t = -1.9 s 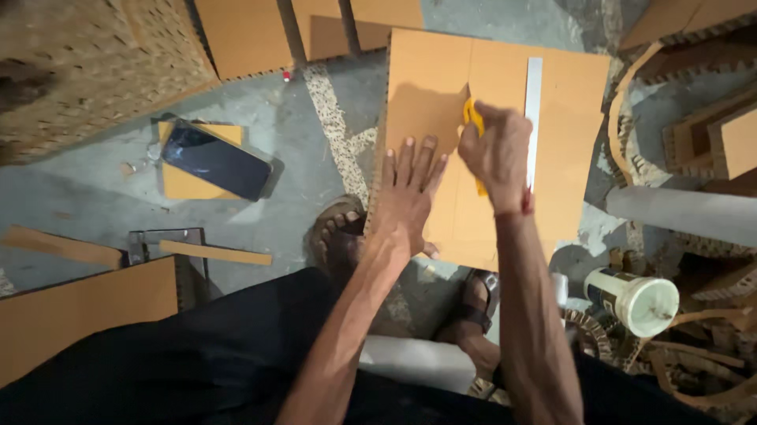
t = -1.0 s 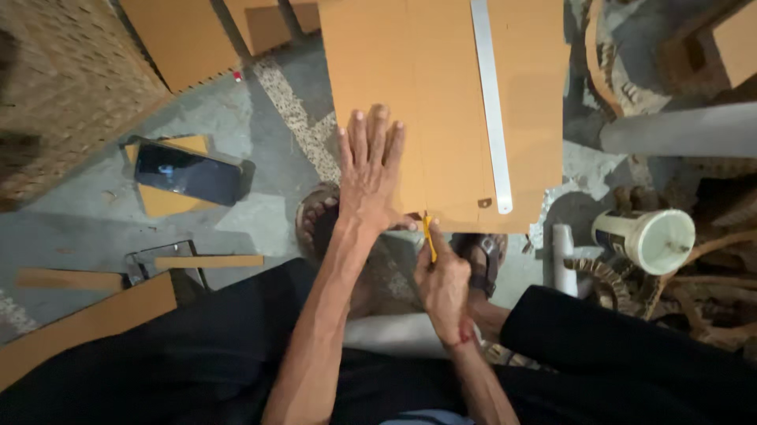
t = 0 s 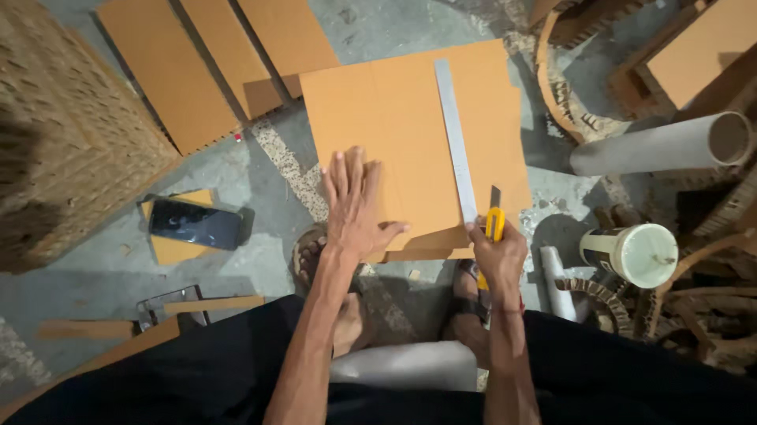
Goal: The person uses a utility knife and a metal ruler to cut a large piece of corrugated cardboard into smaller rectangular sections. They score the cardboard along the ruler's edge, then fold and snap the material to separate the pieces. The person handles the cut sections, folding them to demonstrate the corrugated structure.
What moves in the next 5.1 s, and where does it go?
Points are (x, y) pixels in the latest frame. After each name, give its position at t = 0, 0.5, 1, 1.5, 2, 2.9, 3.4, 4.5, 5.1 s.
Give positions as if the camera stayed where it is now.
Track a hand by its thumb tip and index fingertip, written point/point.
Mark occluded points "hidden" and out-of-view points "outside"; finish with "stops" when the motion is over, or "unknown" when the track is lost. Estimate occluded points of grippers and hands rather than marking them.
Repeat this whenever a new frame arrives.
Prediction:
yellow utility knife: (492, 233) (445, 245) (432, 247) (430, 252) (433, 251) (438, 261) stops
metal ruler: (457, 146) (408, 158) (398, 162) (398, 168) (396, 165) stops
left hand: (406, 226)/(373, 159) (411, 211)/(389, 137) (408, 212)/(389, 139) (405, 210)/(388, 142) (405, 208)/(387, 141) (407, 204)/(386, 144) stops
right hand: (470, 223)/(479, 221) (427, 241)/(431, 229) (418, 240)/(419, 226) stops

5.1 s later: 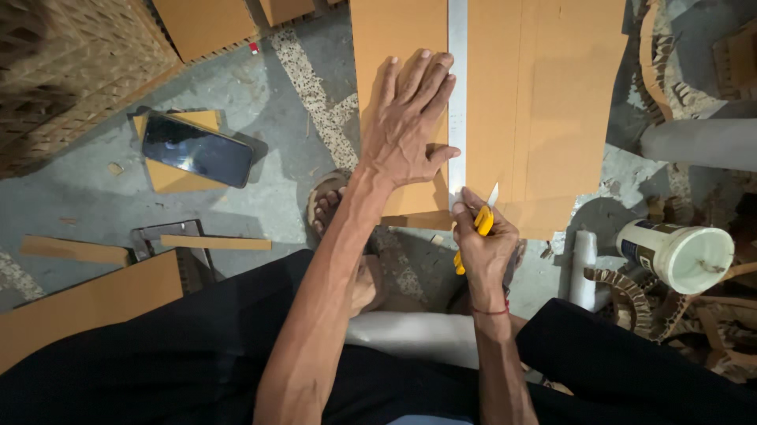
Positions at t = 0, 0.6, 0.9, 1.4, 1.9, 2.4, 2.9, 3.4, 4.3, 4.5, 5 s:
yellow utility knife: (480, 226) (481, 226) (481, 225) (480, 224) (481, 223) (482, 226) (481, 226) (508, 228) (470, 21) (471, 22) outside
metal ruler: (458, 104) (456, 104) (456, 105) (456, 103) (458, 107) (460, 110) (460, 109) (453, 84) (452, 88) (452, 86) (452, 71)
left hand: (458, 157)/(450, 75) (458, 159)/(447, 76) (456, 159)/(448, 76) (452, 157)/(450, 67) (448, 154)/(451, 52) (452, 157)/(454, 55) (449, 156)/(455, 55) (441, 154)/(445, 44) (447, 157)/(448, 34) (447, 156)/(449, 34) (448, 150)/(448, 24)
right hand: (457, 207)/(463, 191) (457, 207)/(462, 191) (457, 207)/(462, 191) (455, 206)/(461, 191) (456, 206)/(462, 191) (457, 207)/(463, 194) (455, 208)/(462, 194) (489, 222)/(495, 202) (464, 25)/outside (466, 24)/outside outside

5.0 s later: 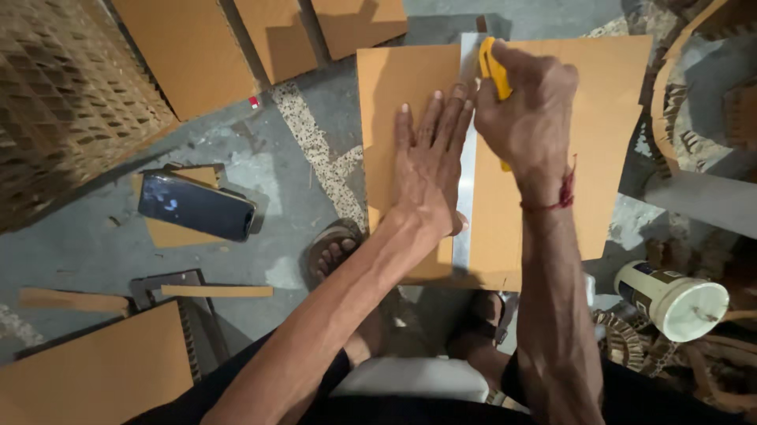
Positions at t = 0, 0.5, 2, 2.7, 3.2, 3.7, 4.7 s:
yellow utility knife: (494, 78) (494, 111) (508, 328) (579, 243) (517, 149) (501, 94) (500, 179)
metal ruler: (467, 156) (470, 166) (493, 189) (635, 190) (613, 215) stops
large scored honeycomb cardboard sheet: (494, 159) (494, 159) (494, 159) (494, 159) (505, 178) (502, 189) (502, 189)
left hand: (457, 227)/(464, 103) (455, 228)/(466, 110) (461, 224)/(468, 99) (454, 198)/(471, 120) (448, 289)/(473, 175) (446, 285)/(467, 178) (445, 286)/(466, 177)
right hand: (487, 81)/(496, 48) (490, 120)/(496, 86) (489, 330)/(508, 311) (551, 237)/(564, 228) (514, 163)/(536, 132) (498, 100)/(508, 70) (499, 180)/(497, 157)

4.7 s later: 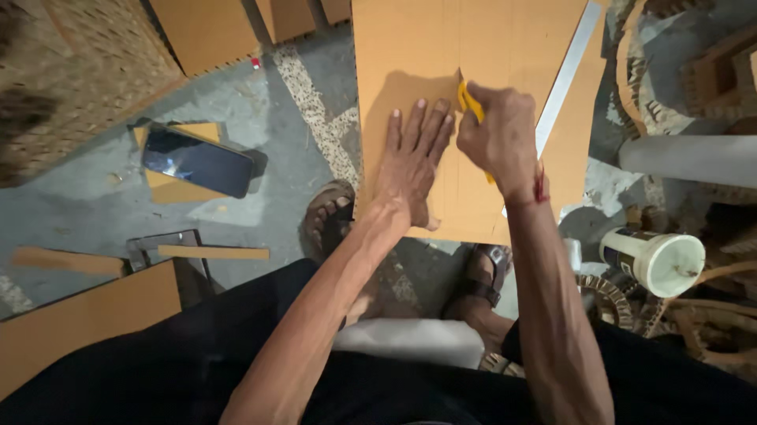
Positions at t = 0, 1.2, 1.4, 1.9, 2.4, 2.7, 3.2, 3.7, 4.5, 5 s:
yellow utility knife: (473, 112) (465, 236) (466, 237) (458, 246) (458, 246) (470, 269) (462, 57) (461, 48) (457, 232) (470, 256)
left hand: (430, 224)/(444, 115) (431, 222)/(446, 119) (431, 220)/(448, 117) (435, 230)/(446, 118) (438, 236)/(435, 115) (438, 237)/(434, 117) (431, 241)/(434, 117) (436, 236)/(436, 115) (419, 189)/(438, 111) (439, 231)/(438, 108)
right hand: (472, 112)/(470, 92) (466, 243)/(466, 217) (466, 243)/(467, 217) (456, 263)/(466, 232) (459, 250)/(464, 230) (474, 271)/(475, 245) (458, 64)/(471, 31) (457, 46)/(460, 17) (457, 239)/(458, 212) (474, 260)/(484, 238)

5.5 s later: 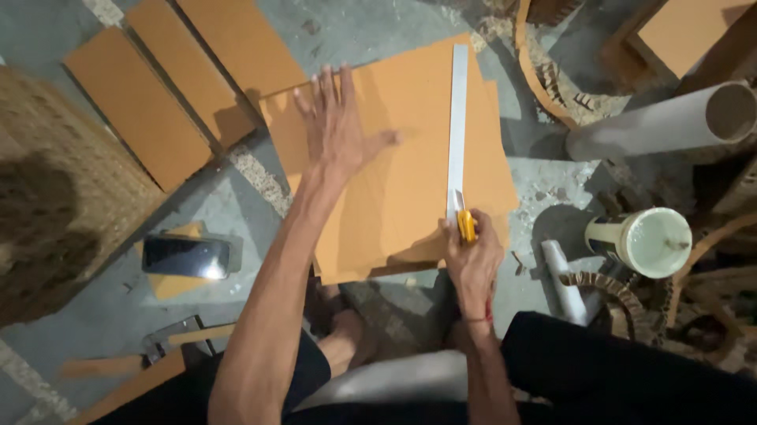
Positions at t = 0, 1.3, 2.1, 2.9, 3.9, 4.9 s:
yellow utility knife: (465, 223) (461, 198) hidden hidden hidden (480, 227)
metal ruler: (457, 139) (457, 139) (480, 190) stops
large scored honeycomb cardboard sheet: (396, 163) (268, 144) (348, 233) (412, 213) (395, 253) (382, 277)
narrow honeycomb cardboard strip: hidden hidden hidden hidden (446, 243) (485, 261)
left hand: (405, 140)/(339, 69) (268, 38)/(202, 53) (366, 106)/(294, 139) (333, 144)/(313, 127) (414, 310)/(402, 272) (451, 340)/(426, 309)
right hand: (448, 220)/(470, 212) (456, 207)/(478, 186) (529, 215)/(495, 210) (526, 230)/(510, 215) (501, 281)/(540, 221) (473, 276)/(476, 249)

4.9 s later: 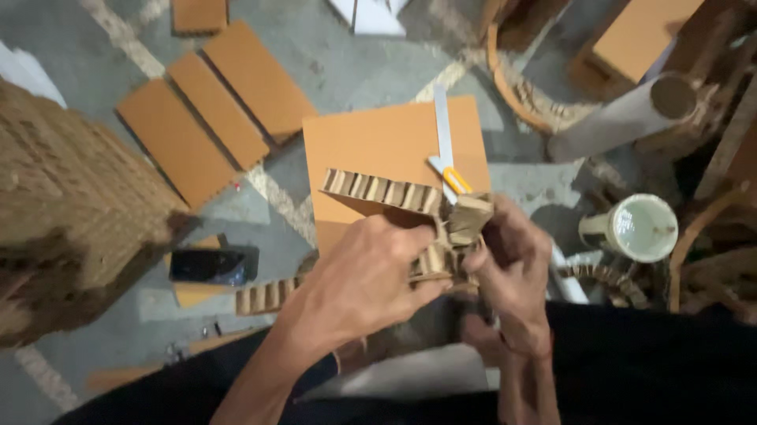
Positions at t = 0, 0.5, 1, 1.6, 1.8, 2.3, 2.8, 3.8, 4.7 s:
large scored honeycomb cardboard sheet: (384, 230) (374, 228) (360, 226) (357, 229) (356, 253) (348, 234) (389, 209) (422, 186) (404, 197)
narrow honeycomb cardboard strip: (470, 218) (472, 186) (510, 165) (489, 123) (495, 101) hidden hidden hidden hidden
left hand: (446, 290)/(425, 267) (432, 286)/(422, 265) (417, 282)/(403, 257) (373, 282)/(370, 238) (383, 301)/(371, 263) (318, 261)/(302, 227) (312, 173)/(302, 143) (360, 202)/(347, 173) (405, 280)/(399, 246)
right hand: (459, 229)/(462, 212) (456, 232)/(460, 213) (446, 231)/(448, 219) (456, 237)/(458, 217) (467, 210)/(465, 210) (546, 220)/(555, 211) (540, 215)/(519, 210) (565, 208)/(545, 201) (490, 256)/(519, 208)

